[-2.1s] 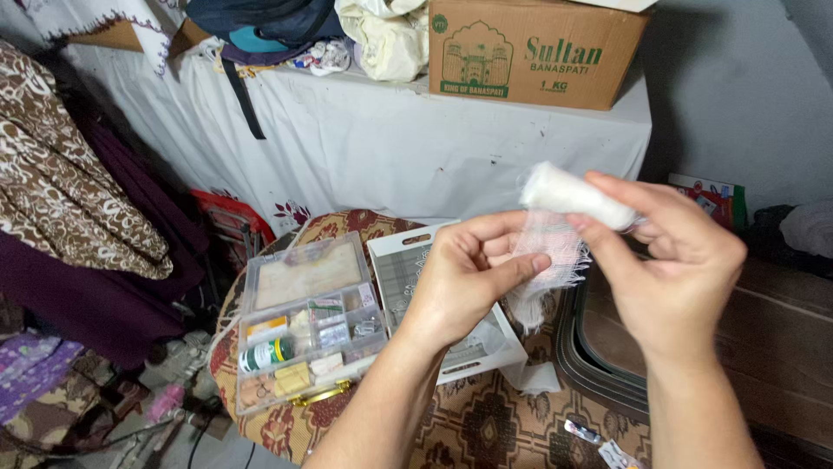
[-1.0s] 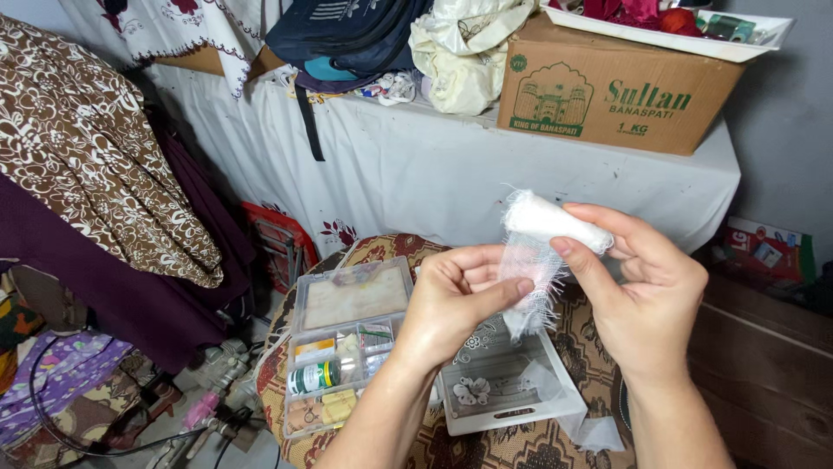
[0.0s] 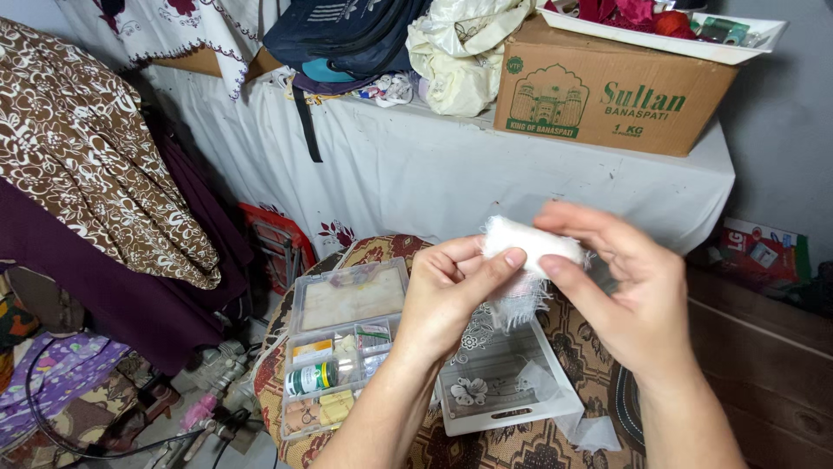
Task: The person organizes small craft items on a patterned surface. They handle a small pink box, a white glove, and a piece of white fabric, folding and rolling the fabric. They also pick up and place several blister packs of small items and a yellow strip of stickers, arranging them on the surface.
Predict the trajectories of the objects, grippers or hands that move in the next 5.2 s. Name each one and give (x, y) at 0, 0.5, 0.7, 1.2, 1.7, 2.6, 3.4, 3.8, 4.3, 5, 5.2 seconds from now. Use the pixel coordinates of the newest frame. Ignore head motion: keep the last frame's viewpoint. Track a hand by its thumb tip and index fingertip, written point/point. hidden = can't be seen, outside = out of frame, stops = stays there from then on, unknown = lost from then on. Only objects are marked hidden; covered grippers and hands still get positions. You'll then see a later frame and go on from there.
white gauze roll: (534, 245) (548, 232) (535, 247) (582, 281) (620, 307) (564, 324) (545, 304) (531, 278) (537, 331) (538, 292) (515, 291)
loose white gauze strip: (570, 410) (570, 410) (570, 410) (570, 410) (570, 410) (560, 342) (522, 316) (507, 319) (490, 300) (506, 340) (513, 329)
left hand: (510, 258)/(519, 244) (515, 273)/(524, 236) (512, 261)/(522, 237) (558, 295)/(558, 263) (520, 383)/(525, 363) (521, 283)/(528, 278) (454, 254)/(464, 254) (440, 255)/(497, 276) (468, 250)/(470, 240) (540, 333)/(542, 310) (479, 319)/(498, 287)
right hand: (548, 262)/(552, 218) (555, 251)/(564, 229) (545, 278)/(544, 264) (589, 300)/(587, 270) (626, 319)/(624, 296) (570, 331)/(560, 316) (564, 308)/(548, 288) (546, 283)/(530, 270) (544, 338)/(529, 320) (532, 308)/(523, 272) (538, 303)/(527, 271)

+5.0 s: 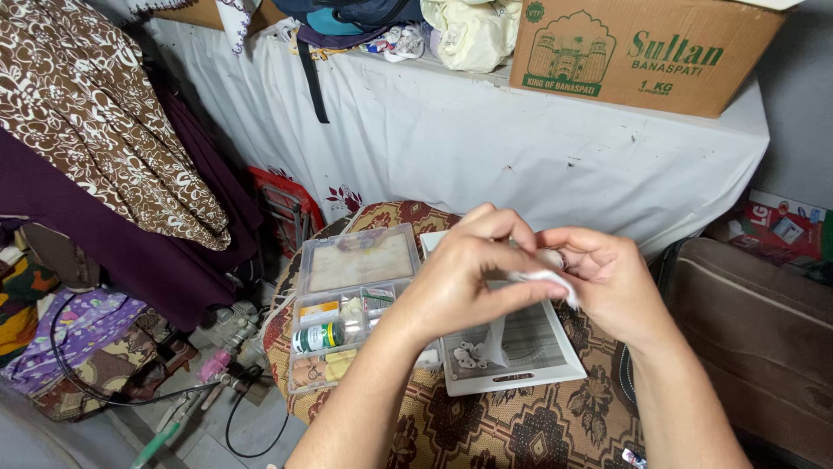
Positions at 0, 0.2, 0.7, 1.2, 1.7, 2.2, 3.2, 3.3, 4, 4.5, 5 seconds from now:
white gauze roll: (548, 259) (524, 258) (520, 248) (514, 240) (512, 224) (491, 207) (500, 215) (500, 216) (519, 231) (524, 226) (515, 237)
loose white gauze strip: (510, 306) (519, 295) (508, 288) (512, 284) (500, 282) (494, 294) (486, 317) (483, 318) (502, 303) (504, 295) (508, 291)
left hand: (547, 300)/(550, 276) (483, 285)/(504, 251) (495, 260)/(488, 229) (491, 247)/(495, 201) (486, 233)/(498, 203) (463, 211)/(479, 200) (501, 233)/(488, 196) (498, 235)/(485, 201) (492, 244)/(506, 216) (498, 245)/(504, 221) (491, 260)/(503, 237)
right hand: (541, 275)/(533, 238) (548, 270)/(538, 237) (540, 264)/(530, 237) (553, 242)/(541, 219) (518, 263)/(505, 244) (503, 266)/(511, 234) (490, 278)/(479, 257) (492, 283)/(479, 266) (531, 276)/(506, 261) (531, 280)/(508, 265) (572, 245)/(526, 214)

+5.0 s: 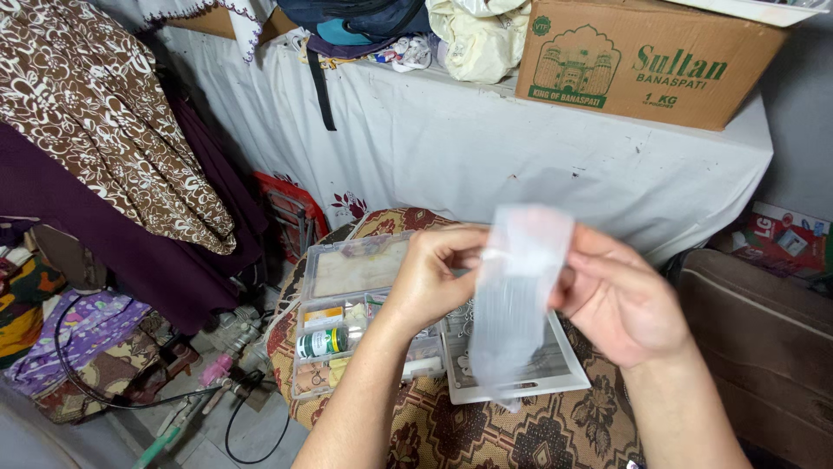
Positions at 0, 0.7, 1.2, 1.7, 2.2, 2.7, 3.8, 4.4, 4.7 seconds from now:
white gauze roll: (521, 245) (499, 251) (504, 255) (510, 246) (516, 238) (527, 226) (526, 224) (534, 235) (561, 239)
loose white gauze strip: (514, 300) (509, 281) (505, 261) (489, 312) (489, 301) (500, 278) (513, 274) (512, 296) (554, 278)
left hand: (496, 267)/(509, 246) (485, 256)/(493, 238) (470, 240)/(484, 232) (484, 260)/(491, 227) (494, 262)/(501, 234) (506, 265)/(501, 255) (502, 248)/(511, 232) (519, 250)/(527, 236) (543, 254)/(550, 235)
right hand: (578, 254)/(532, 222) (522, 282)/(518, 266) (531, 298)/(506, 224) (517, 266)/(509, 238) (529, 258)/(529, 225) (538, 238)/(543, 215) (540, 244)/(542, 211) (564, 258)/(556, 227) (591, 246)/(577, 222)

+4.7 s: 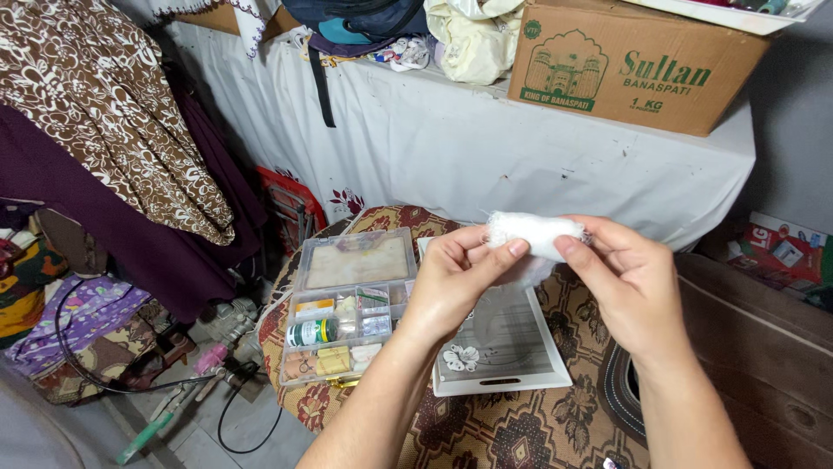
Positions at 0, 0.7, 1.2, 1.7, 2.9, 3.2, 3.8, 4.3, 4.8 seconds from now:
white gauze roll: (535, 234) (604, 260) (610, 251) (534, 226) (433, 169) (430, 183) (438, 188) (434, 193) (431, 205)
loose white gauze strip: (527, 271) (580, 322) (601, 297) (522, 292) (420, 248) (428, 244) (428, 243) (430, 245) (434, 250)
left hand: (516, 248)/(526, 230) (569, 269)/(568, 233) (574, 272)/(570, 238) (510, 241)/(512, 206) (428, 228)/(435, 196) (429, 236)/(437, 197) (429, 218)/(434, 188) (422, 251)/(438, 201) (419, 221)/(432, 188)
right hand: (562, 242)/(551, 219) (641, 291)/(633, 235) (626, 267)/(624, 227) (575, 237)/(550, 202) (453, 184)/(454, 148) (453, 202)/(449, 171) (450, 204)/(451, 175) (453, 212)/(452, 183) (446, 221)/(446, 189)

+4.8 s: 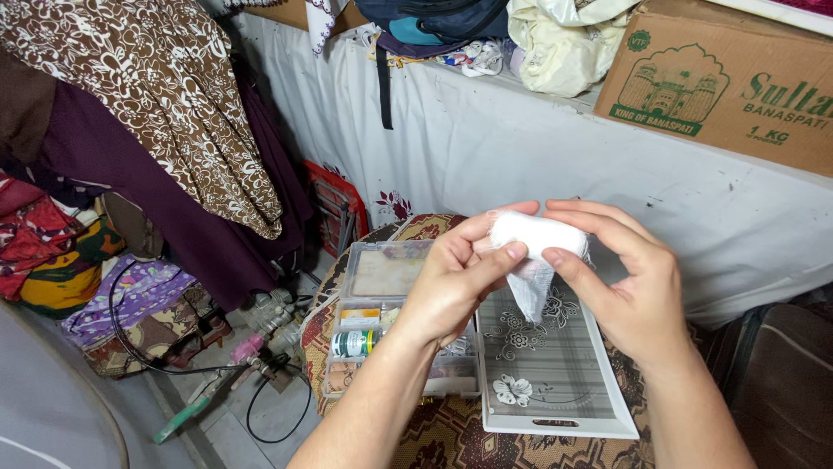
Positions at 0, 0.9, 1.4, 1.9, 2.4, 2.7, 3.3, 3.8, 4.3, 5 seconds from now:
white gauze roll: (538, 237) (511, 248) (465, 291) (433, 351) (439, 355) (447, 355) (411, 368) stops
left hand: (517, 252)/(530, 213) (498, 263)/(502, 224) (456, 307)/(457, 281) (414, 353)/(417, 343) (423, 369)/(434, 363) (424, 383)/(426, 376) (568, 460)/(569, 448) outside outside (810, 372)/outside
right hand: (550, 257)/(554, 219) (533, 263)/(540, 219) (484, 304)/(478, 284) (449, 358)/(450, 343) (451, 359)/(462, 356) (459, 367)/(463, 361) outside outside outside outside

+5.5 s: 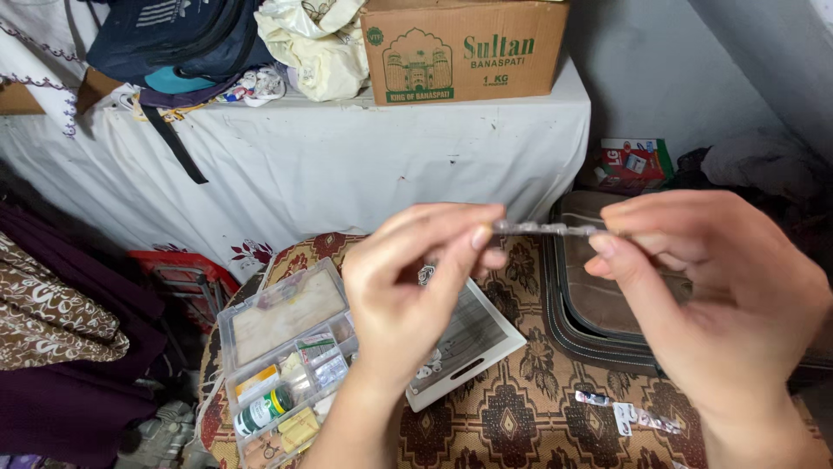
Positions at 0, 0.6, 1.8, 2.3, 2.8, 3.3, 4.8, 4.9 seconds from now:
yellow blister pack: (547, 229) (581, 277) outside hidden hidden hidden hidden hidden
long silver and purple blister pack: (655, 421) (655, 421) (655, 421) (655, 421) (655, 421) (633, 406) (463, 332) (453, 329)
left hand: (479, 233)/(487, 208) (523, 272)/(518, 259) outside outside outside (625, 396)/(637, 389) (410, 262)/(415, 262) (399, 264)/(404, 264)
right hand: (612, 234)/(627, 220) (617, 288)/(642, 261) outside outside outside (644, 421)/(641, 395) (506, 401)/(496, 405) (496, 403)/(487, 413)

